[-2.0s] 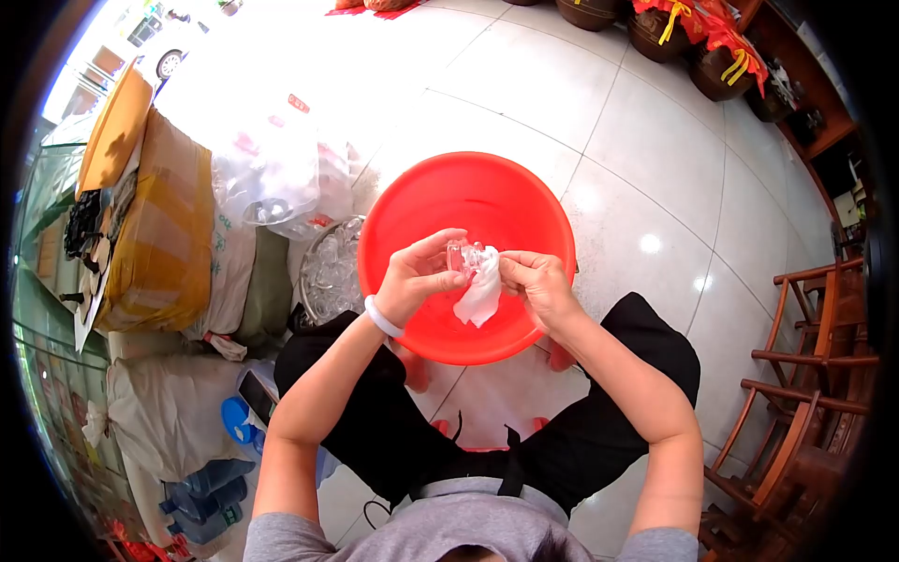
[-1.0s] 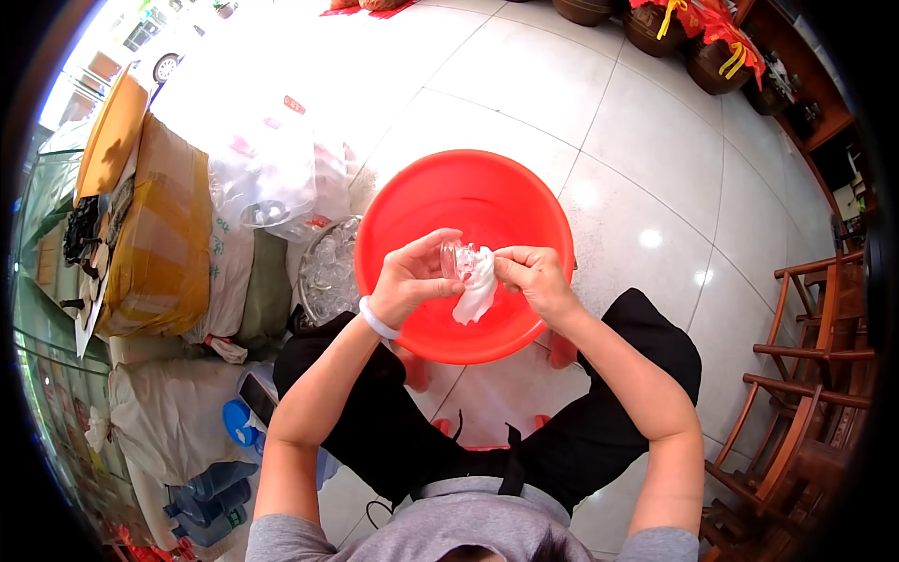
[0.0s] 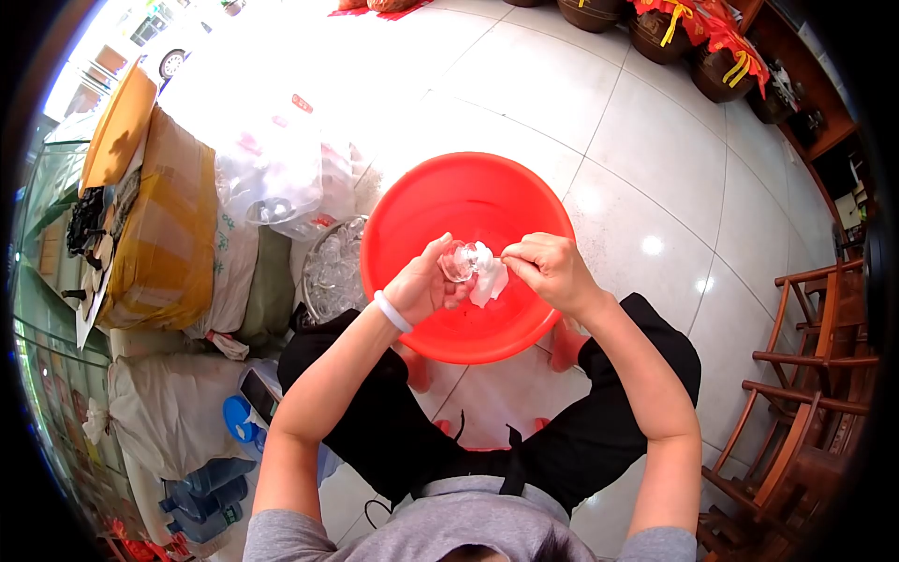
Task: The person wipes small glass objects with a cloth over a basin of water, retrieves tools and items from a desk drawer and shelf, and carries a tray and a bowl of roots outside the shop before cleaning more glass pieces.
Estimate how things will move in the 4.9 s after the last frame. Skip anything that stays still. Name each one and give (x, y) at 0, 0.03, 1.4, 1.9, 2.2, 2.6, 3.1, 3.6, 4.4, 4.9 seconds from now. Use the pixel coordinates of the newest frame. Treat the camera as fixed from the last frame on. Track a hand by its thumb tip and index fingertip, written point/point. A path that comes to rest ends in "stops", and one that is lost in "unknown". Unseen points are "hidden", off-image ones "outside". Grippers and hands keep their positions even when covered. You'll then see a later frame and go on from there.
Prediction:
white wiping cloth: (487, 277) (487, 277) (484, 291) (486, 295) (488, 286) (492, 285) (495, 284) (496, 282) (496, 278) (495, 274)
left hand: (447, 237)/(474, 257) (449, 239)/(475, 260) (467, 279)/(470, 236) (447, 244)/(469, 234) (446, 243)/(479, 267) (446, 245)/(481, 267) (449, 241)/(484, 262) (447, 241)/(485, 259) (471, 275)/(473, 234) (472, 282)/(472, 233)
right hand: (514, 262)/(512, 262) (511, 264)/(510, 263) (509, 252)/(497, 265) (504, 264)/(494, 271) (499, 269)/(489, 274) (503, 262)/(492, 270) (503, 260)/(494, 267) (507, 257)/(498, 266) stops

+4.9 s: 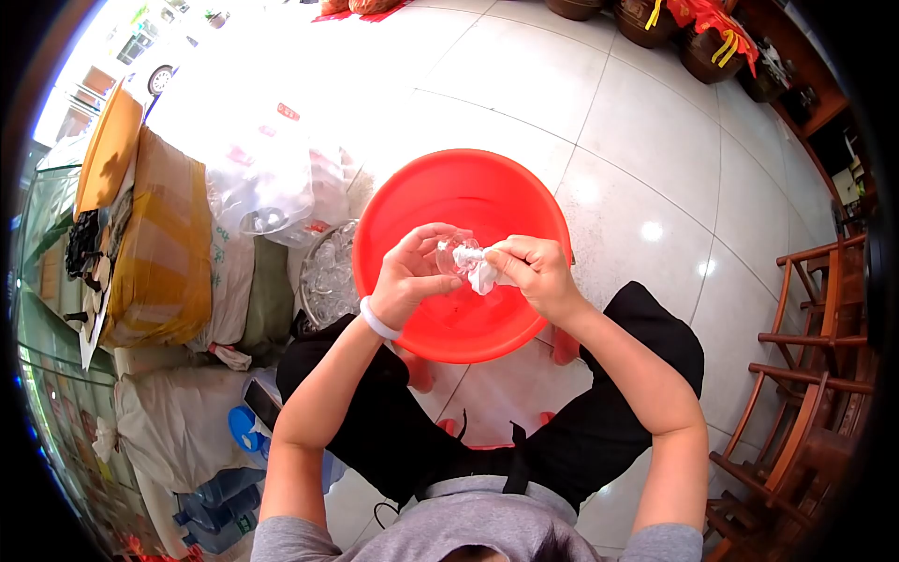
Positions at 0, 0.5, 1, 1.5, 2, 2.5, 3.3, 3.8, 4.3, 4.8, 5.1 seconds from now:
small clear stemmed glass: (454, 256) (445, 251) (436, 248) (447, 258) (450, 272) (444, 263) (449, 270) (453, 273) (451, 285) (450, 266) (452, 282)
white wiping cloth: (482, 273) (477, 273) (488, 262) (483, 275) (474, 296) (469, 275) (481, 290) (478, 292) (484, 303) (478, 284) (481, 304)
left hand: (459, 281)/(457, 231) (441, 257)/(442, 228) (417, 233)/(441, 226) (428, 238)/(454, 236) (442, 246)/(465, 272) (429, 239)/(452, 254) (431, 236)/(463, 248) (444, 257)/(468, 248) (451, 253)/(472, 285) (438, 252)/(458, 243) (438, 247)/(466, 275)
right hand: (494, 259)/(489, 265) (492, 257)/(489, 264) (510, 248)/(506, 254) (499, 259)/(497, 261) (483, 261)/(474, 271) (483, 248)/(474, 259) (491, 262)/(485, 271) (486, 272)/(482, 280) (482, 284)/(481, 294) (486, 259)/(476, 267) (486, 284)/(486, 292)

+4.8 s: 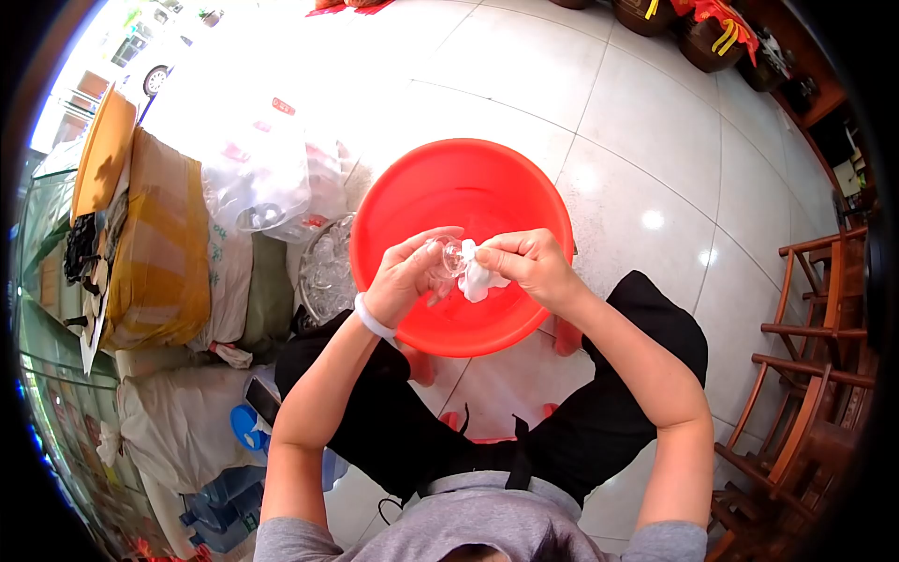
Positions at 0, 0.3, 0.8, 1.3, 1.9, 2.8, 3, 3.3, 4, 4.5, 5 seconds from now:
small clear stemmed glass: (448, 259) (451, 274) (444, 273) (441, 263) (446, 267) (433, 249) (436, 249) (448, 271) (435, 262) (439, 268) (445, 279)
white wiping cloth: (478, 277) (481, 297) (476, 288) (466, 298) (490, 270) (473, 243) (471, 249) (479, 280) (464, 264) (470, 270) (474, 285)
left hand: (436, 244)/(457, 234) (436, 239)/(465, 267) (433, 230)/(467, 255) (428, 235)/(459, 258) (435, 235)/(459, 267) (435, 260)/(432, 228) (432, 253)/(436, 221) (456, 286)/(471, 257) (435, 261)/(454, 246) (430, 248)/(457, 251) (440, 250)/(465, 265)
right hand: (486, 250)/(475, 259) (485, 276)/(486, 284) (481, 263)/(475, 278) (482, 259)/(473, 267) (502, 263)/(505, 268) (483, 247)/(476, 254) (497, 251)/(486, 245) (493, 263)/(489, 259) (507, 248)/(499, 245) (510, 253)/(502, 251) (488, 271)/(485, 270)

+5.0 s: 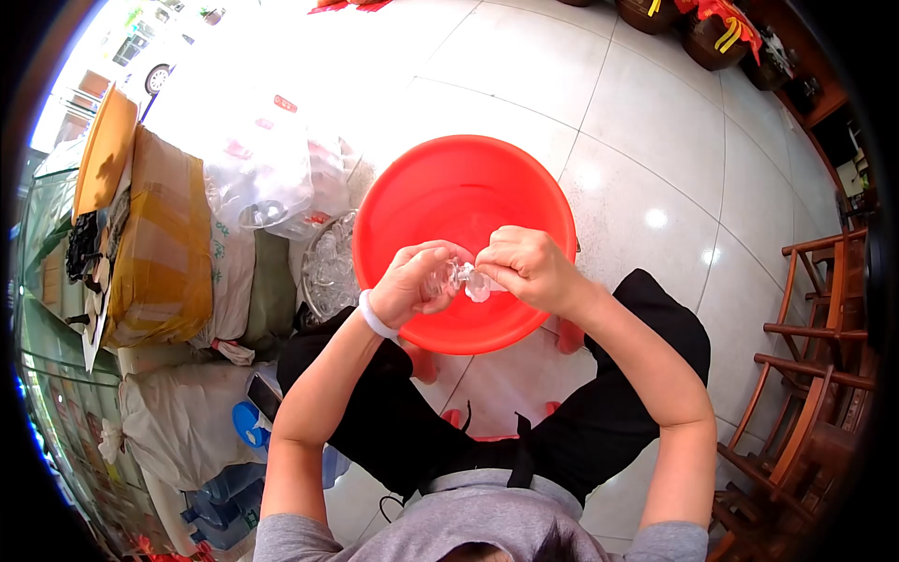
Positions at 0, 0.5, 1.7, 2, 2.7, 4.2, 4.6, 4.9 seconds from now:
small clear stemmed glass: (447, 277) (443, 248) (444, 254) (438, 264) (439, 254) (442, 263) (448, 259) (436, 251)
white wiping cloth: (476, 282) (468, 269) (466, 275) (469, 295) (460, 270) (475, 286) (485, 267) (477, 260)
thin wooden toothpick: (476, 247) (471, 246) hidden hidden hidden (472, 260) (479, 252) (498, 237)
left hand: (442, 247)/(467, 262) (422, 232)/(447, 240) (424, 231)/(452, 231) (427, 233)/(452, 257) (433, 238)/(455, 243) (451, 292)/(452, 240) (450, 280)/(460, 236) (440, 270)/(448, 225)
right hand: (490, 269)/(488, 268) (482, 246)/(472, 253) (485, 246)/(475, 255) (476, 272)/(473, 276) (486, 243)/(477, 250) (483, 266)/(482, 274) (499, 253)/(496, 251) (527, 236)/(526, 237)

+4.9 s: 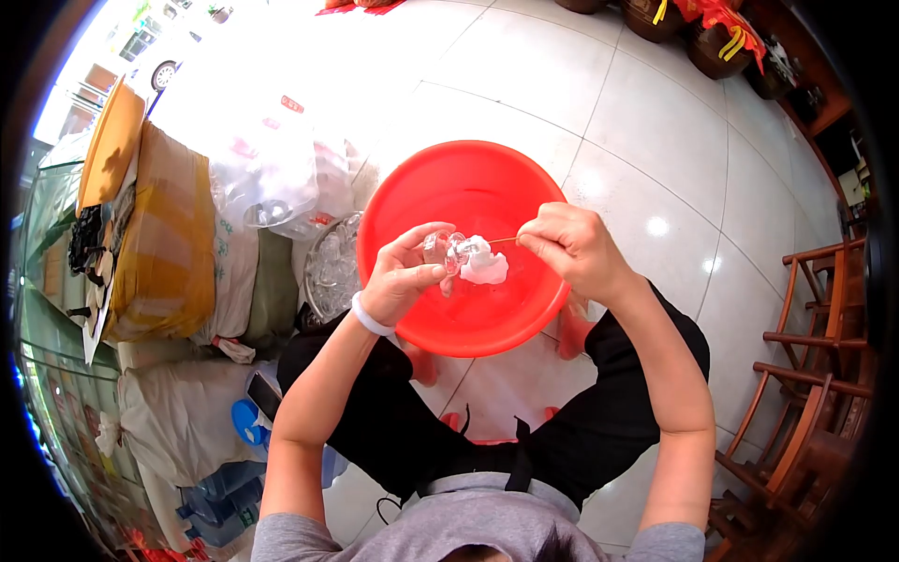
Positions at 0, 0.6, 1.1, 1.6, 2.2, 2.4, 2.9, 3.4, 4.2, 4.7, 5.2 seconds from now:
small clear stemmed glass: (441, 253) (442, 253) (449, 260) (446, 254) (462, 265) (443, 250) (459, 268) (435, 247) stops
white wiping cloth: (482, 263) (482, 267) (481, 266) (474, 264) (492, 280) (464, 280) (487, 293) (464, 270) (463, 275) (473, 285) (460, 272)
thin wooden toothpick: (503, 240) (492, 241) (488, 255) (493, 248) (485, 266) (485, 267) (483, 271) (469, 245) hidden hidden hidden
left hand: (445, 272)/(453, 228) (446, 273)/(454, 227) (454, 283)/(463, 238) (452, 279)/(457, 234) (461, 287)/(469, 243) (449, 275)/(453, 229) (458, 291)/(469, 249) (440, 269)/(440, 223) (447, 277)/(444, 222) (442, 282)/(449, 234) (437, 276)/(445, 235)
right hand: (531, 240)/(530, 241) (518, 242)/(512, 247) (513, 259)/(507, 259) (522, 250)/(521, 252) (500, 275)/(500, 278) (495, 246)/(487, 257) (500, 279)/(495, 279) (488, 243)/(481, 244) (485, 246)/(475, 248) (477, 248)/(475, 255) (478, 257)/(474, 264)

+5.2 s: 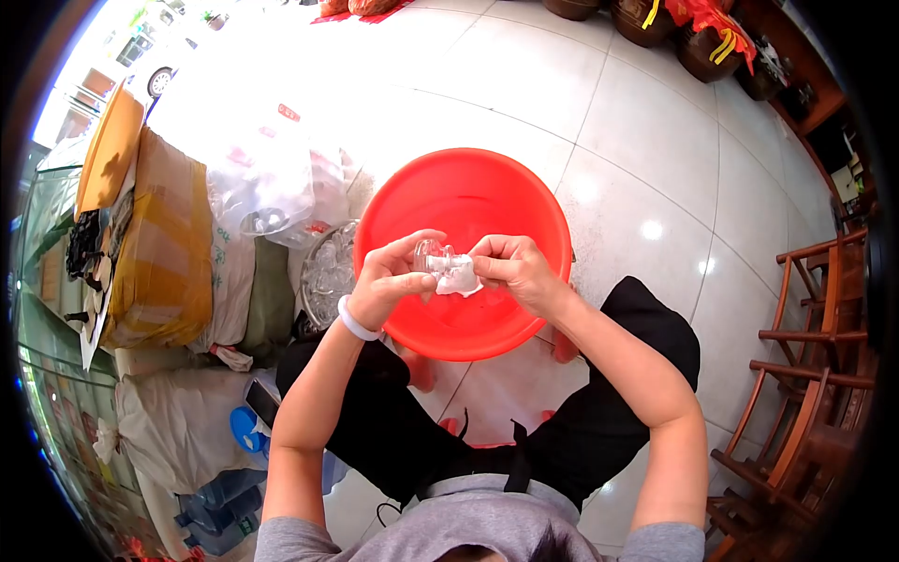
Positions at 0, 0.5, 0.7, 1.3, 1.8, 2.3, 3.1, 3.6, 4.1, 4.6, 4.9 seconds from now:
small clear stemmed glass: (431, 259) (441, 259) (436, 257) (434, 252) (438, 254) (429, 262) (409, 228) (371, 230) (423, 263) (391, 261) (359, 277)
white wiping cloth: (457, 275) (468, 281) (463, 277) (466, 267) (467, 283) (465, 286) (463, 264) (397, 244) (452, 291) (422, 265) (399, 277)
left hand: (435, 279)/(442, 240) (449, 288)/(445, 235) (448, 288)/(444, 233) (444, 280)/(441, 228) (448, 285)/(443, 231) (429, 284)/(440, 241) (405, 240)/(415, 207) (381, 239)/(373, 220) (426, 279)/(425, 249) (399, 268)/(396, 249) (364, 289)/(361, 267)
right hand: (474, 260)/(470, 267) (479, 250)/(476, 258) (478, 250)/(476, 258) (487, 241)/(487, 241) (480, 244)/(475, 251) (475, 263)/(472, 266) (477, 228)/(475, 213) (512, 240)/(515, 225) (451, 271)/(451, 245) (467, 260)/(469, 238) (472, 289)/(473, 272)

